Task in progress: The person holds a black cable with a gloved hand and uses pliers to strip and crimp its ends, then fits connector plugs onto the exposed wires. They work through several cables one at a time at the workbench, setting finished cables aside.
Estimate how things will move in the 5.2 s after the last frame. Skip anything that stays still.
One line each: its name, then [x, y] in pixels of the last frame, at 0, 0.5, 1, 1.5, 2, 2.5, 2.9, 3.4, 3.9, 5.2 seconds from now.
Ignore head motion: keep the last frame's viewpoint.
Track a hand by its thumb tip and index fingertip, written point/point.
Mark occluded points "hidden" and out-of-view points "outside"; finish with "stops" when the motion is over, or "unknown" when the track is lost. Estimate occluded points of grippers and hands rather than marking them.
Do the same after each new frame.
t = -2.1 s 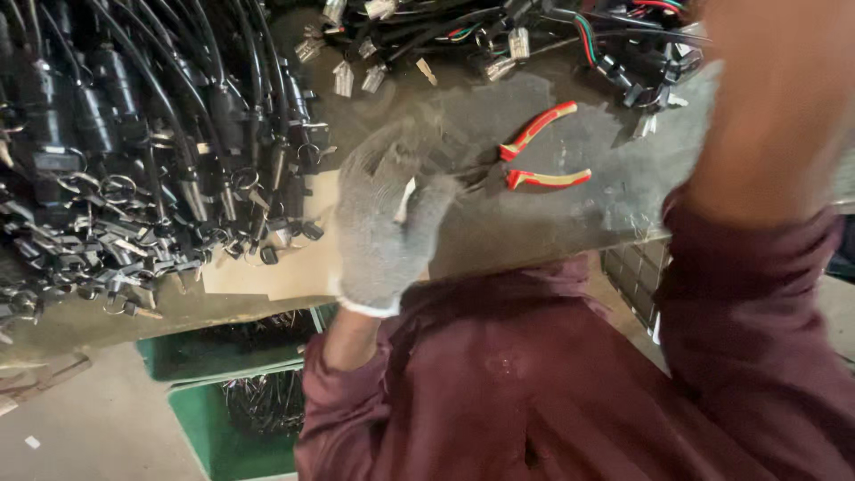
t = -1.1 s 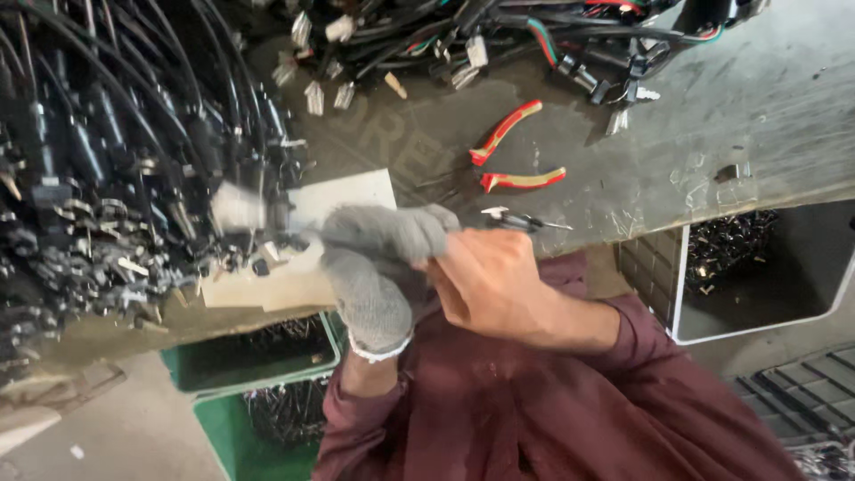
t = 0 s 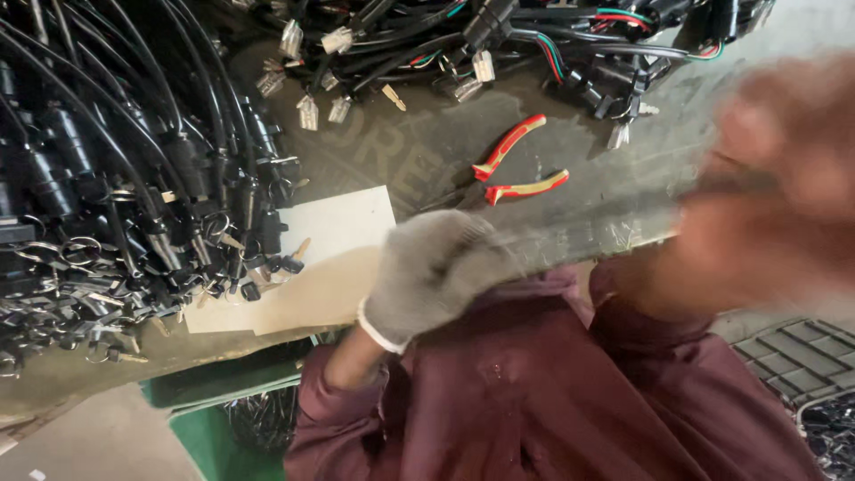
red and yellow long-nose pliers: [498, 176] [498, 176] [498, 176] [498, 176] [498, 176] [498, 176] [498, 176] [526, 206] [500, 232] [506, 228]
black cable with key switch: [561, 235] [412, 218] [375, 237] [376, 198] [362, 194] [390, 156] [386, 132] [503, 182] [508, 196] [502, 171]
left hand: [511, 251]/[494, 250] [458, 220]/[435, 182] [473, 230]/[445, 192] [465, 227]/[453, 187] [479, 259]/[473, 204] [482, 244]/[480, 233] [421, 211]/[429, 182] [491, 268]/[463, 205] [482, 293]/[451, 203] [454, 241]/[433, 202]
right hand: [845, 118]/[790, 106] [472, 220]/[465, 166] [499, 224]/[475, 185] [474, 223]/[458, 195] [462, 243]/[435, 235] [475, 259]/[456, 211] [469, 269]/[485, 172] [506, 215]/[502, 188] [462, 236]/[495, 205] [481, 231]/[502, 205]

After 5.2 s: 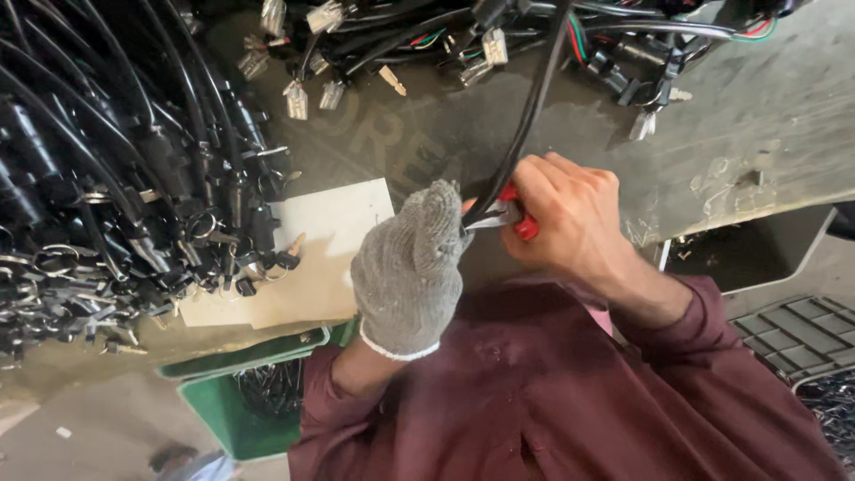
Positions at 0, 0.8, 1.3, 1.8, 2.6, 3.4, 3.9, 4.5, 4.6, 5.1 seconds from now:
red and yellow long-nose pliers: [514, 214] [516, 203] [538, 159] stops
black cable with key switch: [513, 154] [555, 168] hidden hidden hidden hidden hidden hidden hidden hidden
black cable with key switch: hidden hidden hidden outside [598, 171] [657, 298] [390, 179] [373, 234] [369, 227] [359, 195]
left hand: [459, 226]/[439, 189] [490, 251]/[476, 161] [251, 221]/[132, 193] [469, 235]/[426, 151] [495, 275]/[497, 232] [556, 340]/[576, 319] [420, 226]/[427, 192] [470, 230]/[440, 199] [469, 229]/[446, 200] [463, 213]/[430, 169]

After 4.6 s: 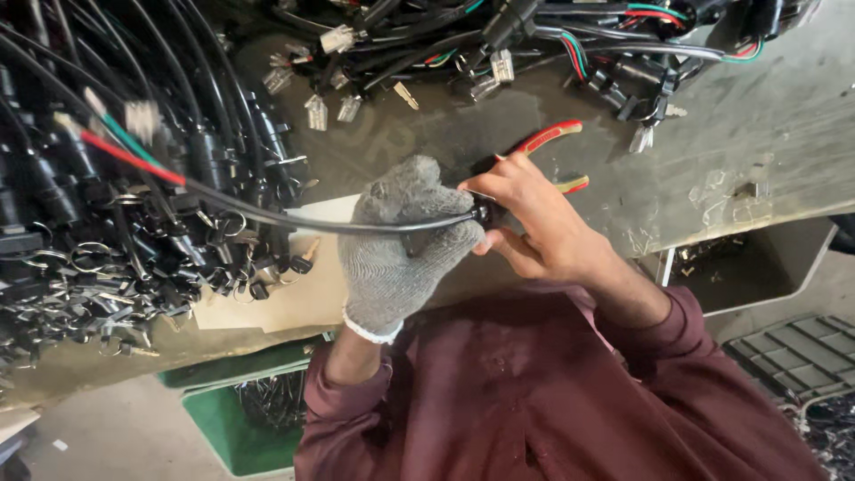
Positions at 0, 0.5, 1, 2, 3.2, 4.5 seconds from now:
red and yellow long-nose pliers: [534, 152] [534, 152] [534, 152] [534, 152] [534, 152] [527, 168]
black cable with key switch: [381, 230] [372, 201] [387, 178] [404, 195] [528, 191] [505, 149]
left hand: [472, 232]/[451, 205] [467, 217]/[437, 178] [463, 219]/[455, 190] [499, 245]/[501, 233] [483, 239]/[473, 191] [499, 245]/[473, 188]
right hand: [480, 243]/[473, 184] [481, 224]/[476, 180] [485, 211]/[469, 189] [491, 257]/[453, 226] [516, 222]/[505, 199] [506, 202]/[536, 140]

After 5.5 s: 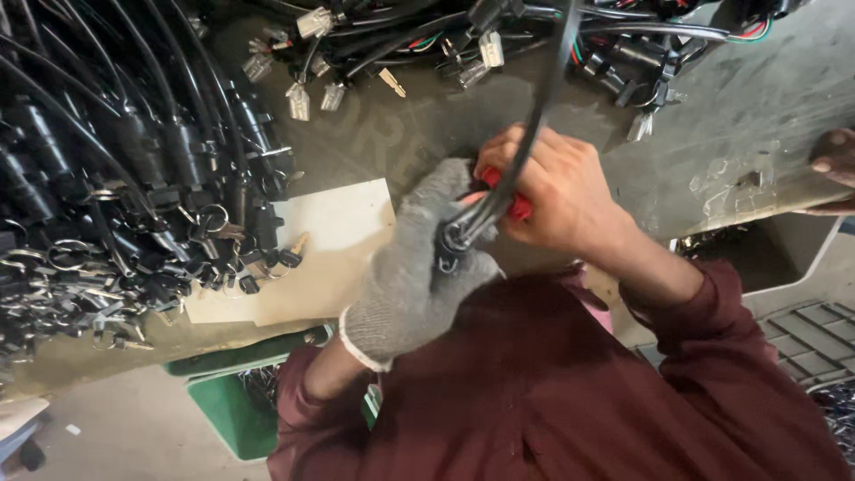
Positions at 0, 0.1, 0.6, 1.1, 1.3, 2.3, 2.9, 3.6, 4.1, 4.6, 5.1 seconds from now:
red and yellow long-nose pliers: [502, 195] [496, 202] [515, 204] [514, 220] [515, 219] [522, 142] stops
black cable with key switch: [518, 163] [514, 157] [527, 154] [529, 152] [527, 147] hidden hidden hidden hidden hidden hidden
black cable with key switch: hidden hidden hidden hidden hidden hidden [576, 38] [422, 281] [529, 279] [558, 227] [391, 236]
left hand: [491, 266]/[455, 169] [484, 255]/[453, 186] [491, 234]/[440, 178] [462, 222]/[447, 179] [484, 238]/[448, 169] [228, 235]/[33, 228] [485, 222]/[421, 129] [381, 255]/[416, 239] [489, 298]/[486, 286] [478, 271]/[500, 248] [454, 226]/[421, 197]
right hand: [479, 204]/[495, 179] [480, 206]/[485, 179] [483, 200]/[509, 179] [501, 227]/[514, 192] [491, 223]/[510, 186] [524, 75]/outside outside [430, 297]/[424, 266] [574, 307]/[520, 273] [772, 122]/[787, 107] [464, 214]/[468, 183]

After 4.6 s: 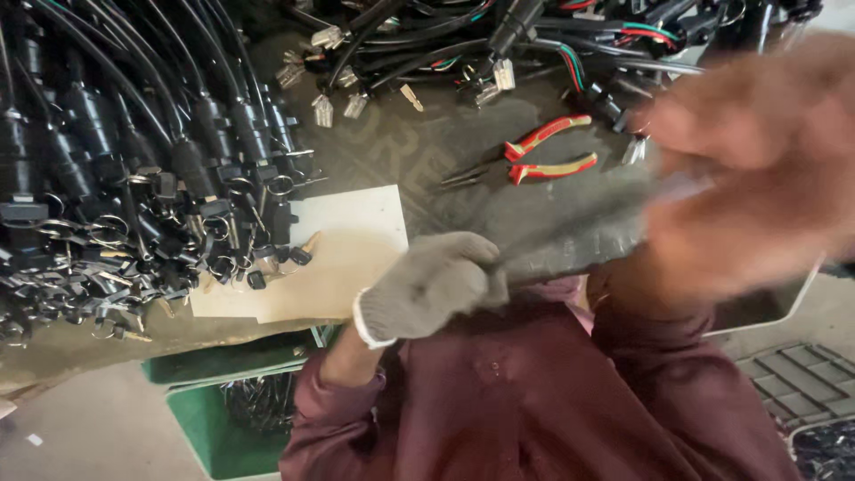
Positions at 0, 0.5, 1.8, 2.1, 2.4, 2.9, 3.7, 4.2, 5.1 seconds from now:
red and yellow long-nose pliers: [528, 158] [528, 158] [528, 158] [528, 158] [528, 158] [520, 168] [501, 209] [497, 216] [503, 228]
black cable with key switch: [561, 232] [403, 238] [388, 185] [418, 286] [433, 157] [456, 155] [515, 195] [495, 164] [534, 237]
left hand: [485, 272]/[505, 254] [464, 230]/[436, 201] [466, 242]/[469, 193] [474, 280]/[482, 248] [465, 225]/[476, 209] [441, 228]/[448, 201] [476, 282]/[453, 180] [467, 243]/[423, 184] [485, 315]/[490, 215]
right hand: [750, 144]/[763, 132] [471, 224]/[478, 193] [473, 228]/[448, 206] [487, 300]/[479, 300] [473, 238]/[461, 200] [512, 197]/[539, 147] [458, 212]/[500, 196] [487, 219]/[504, 199] [463, 240]/[494, 219]

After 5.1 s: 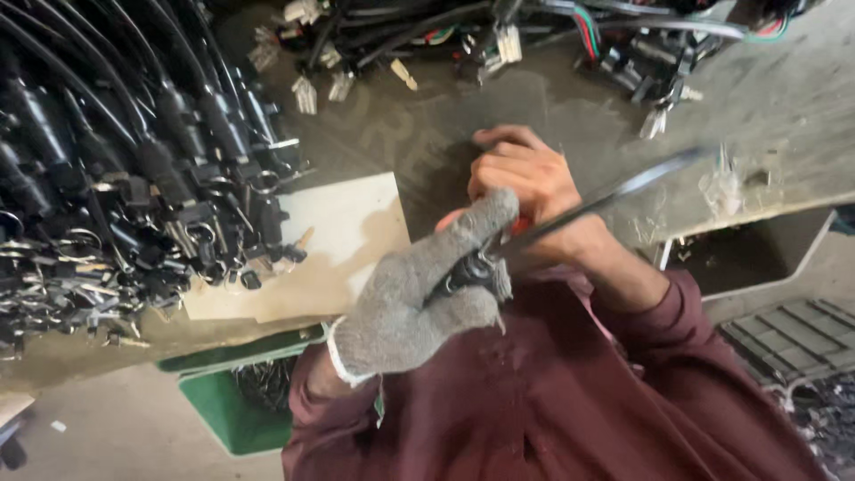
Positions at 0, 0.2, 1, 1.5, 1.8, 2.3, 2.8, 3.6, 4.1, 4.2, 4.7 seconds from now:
red and yellow long-nose pliers: [514, 222] [488, 207] [516, 156] stops
black cable with key switch: [548, 227] [465, 231] hidden hidden hidden hidden hidden hidden hidden hidden hidden
black cable with key switch: hidden hidden hidden [611, 144] [441, 322] [490, 219] [609, 274] [386, 235] [377, 183] [398, 151] [393, 197]
left hand: [496, 314]/[497, 203] [466, 243]/[438, 170] [416, 207]/[364, 144] [485, 213]/[475, 144] [449, 204]/[466, 174] [442, 290]/[452, 250] [592, 296]/[575, 252] [467, 232]/[442, 200] [478, 224]/[449, 176] [479, 219]/[435, 160] [495, 265]/[496, 213]
right hand: [466, 226]/[500, 203] [459, 209]/[488, 178] unknown

